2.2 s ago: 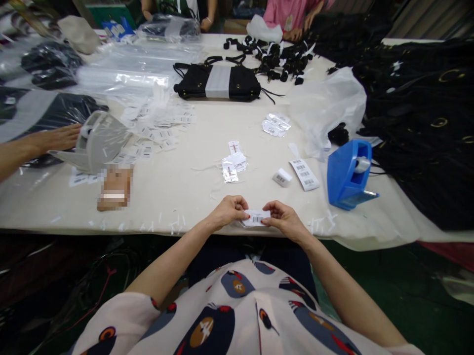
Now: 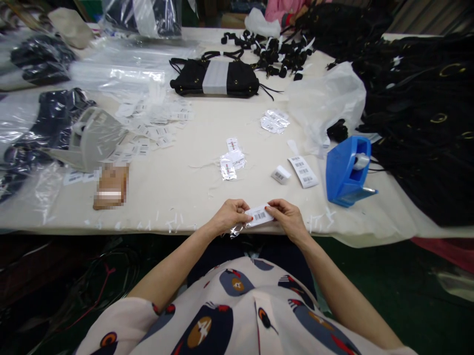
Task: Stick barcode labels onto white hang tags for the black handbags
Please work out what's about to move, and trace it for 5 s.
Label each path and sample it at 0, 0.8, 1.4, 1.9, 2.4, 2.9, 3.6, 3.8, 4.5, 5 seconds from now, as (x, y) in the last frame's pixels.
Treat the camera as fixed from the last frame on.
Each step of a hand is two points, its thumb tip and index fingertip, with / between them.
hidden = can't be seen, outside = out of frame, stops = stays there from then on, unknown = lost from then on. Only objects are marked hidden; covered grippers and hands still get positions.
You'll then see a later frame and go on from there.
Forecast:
white hang tag with barcode: (258, 216) (261, 214) (264, 213) (264, 213) (262, 215) (257, 216) (260, 207) (261, 203) (265, 197) hidden
left hand: (253, 220)/(250, 215) (254, 221)/(253, 213) (254, 220)/(252, 214) (257, 220)/(255, 214) (259, 218)/(256, 212) (263, 217)/(260, 211) (252, 210)/(248, 212) (254, 208)/(247, 208) (233, 201)/(234, 197) (224, 171)/(221, 173)
right hand: (267, 207)/(268, 207) (271, 209)/(272, 204) (267, 210)/(272, 202) (262, 212)/(272, 204) (267, 212)/(270, 208) (267, 214)/(266, 213) (268, 202)/(268, 206) (265, 203)/(266, 205) (273, 192)/(276, 193) (262, 165)/(264, 163)

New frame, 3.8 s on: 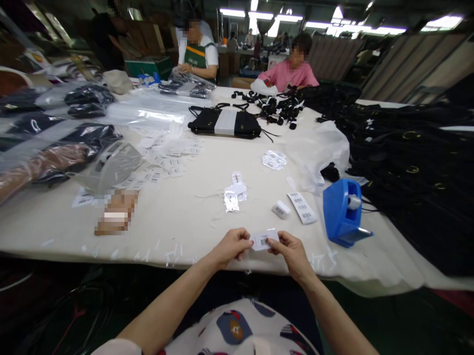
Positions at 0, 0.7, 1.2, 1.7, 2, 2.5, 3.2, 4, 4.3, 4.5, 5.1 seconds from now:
white hang tag with string: (231, 201) (231, 201) (231, 202) (232, 199) (252, 228) (260, 238) (263, 235) (259, 242) stops
left hand: (257, 244)/(250, 244) (237, 236)/(237, 231) (229, 204)/(225, 206) (234, 205)/(228, 209) (255, 234)/(246, 234) (259, 247)/(252, 252) (258, 243)/(259, 240) (243, 244)/(250, 240) (235, 245)/(242, 241) (231, 245)/(238, 241) (240, 259)/(235, 246)
right hand: (268, 240)/(269, 241) (275, 228)/(278, 229) (264, 201)/(267, 199) (258, 227)/(258, 224) (257, 227)/(255, 226) (266, 228)/(267, 231) (262, 237)/(264, 241) (269, 238)/(270, 246) (266, 238)/(268, 245) (266, 238)/(269, 245) (282, 218)/(287, 220)

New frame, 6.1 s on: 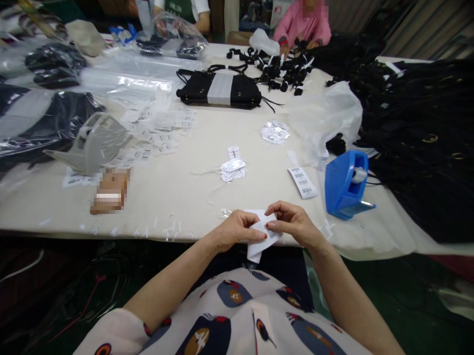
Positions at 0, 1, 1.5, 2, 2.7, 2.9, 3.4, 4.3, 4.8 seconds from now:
curled label backing strip: (261, 235) (269, 242) (229, 254) hidden hidden hidden hidden hidden hidden
barcode sticker: hidden hidden (304, 231) (290, 231) (277, 251) (273, 243) (254, 228) (257, 217) (256, 217)
left hand: (268, 235)/(265, 235) (271, 234)/(272, 234) (228, 253)/(231, 251) unknown
right hand: (269, 225)/(267, 215) (271, 227)/(262, 228) (318, 230)/(280, 206) (305, 233)/(269, 209) (286, 263)/(280, 210) (271, 250)/(288, 216) (274, 233)/(271, 222) (261, 212)/(263, 217) (260, 212)/(260, 216)

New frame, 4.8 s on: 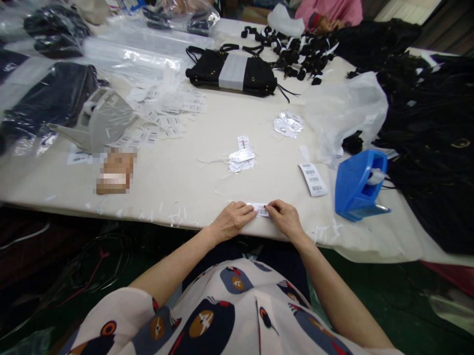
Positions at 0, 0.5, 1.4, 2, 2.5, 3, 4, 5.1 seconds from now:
white hang tag with string: (258, 209) (256, 208) (260, 212) (254, 216) (270, 207) (291, 142) hidden hidden
barcode sticker: (263, 211) (260, 210) (261, 211) (256, 215) (270, 208) (294, 143) hidden hidden
folded strip of barcode labels: (313, 179) (313, 179) (313, 179) (313, 179) (313, 179) (312, 177) (311, 173) (304, 183)
left hand: (250, 218)/(257, 214) (251, 219)/(256, 214) (250, 212)/(250, 210) (264, 210)/(260, 208) (267, 218)/(262, 213) (238, 180)/(240, 182) (240, 169)/(245, 145) (306, 181)/(298, 173)
right hand: (267, 206)/(267, 210) (265, 215)/(266, 206) (270, 213)/(269, 208) (271, 215)/(266, 210) (272, 206)/(272, 203) (298, 143)/(293, 150) (313, 185)/(327, 175) (309, 199)/(312, 191)

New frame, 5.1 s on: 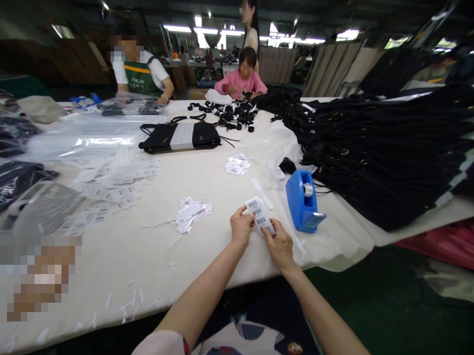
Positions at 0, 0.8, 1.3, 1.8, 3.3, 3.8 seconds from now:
folded strip of barcode labels: (258, 214) (253, 202) (247, 225) (239, 235) (236, 246) (261, 215)
left hand: (256, 213)/(251, 206) (249, 195)/(247, 200) (246, 221)/(243, 223) (240, 229)/(236, 231) (238, 239)/(239, 243) (260, 215)/(257, 213)
right hand: (266, 229)/(268, 219) (275, 206)/(277, 201) unknown

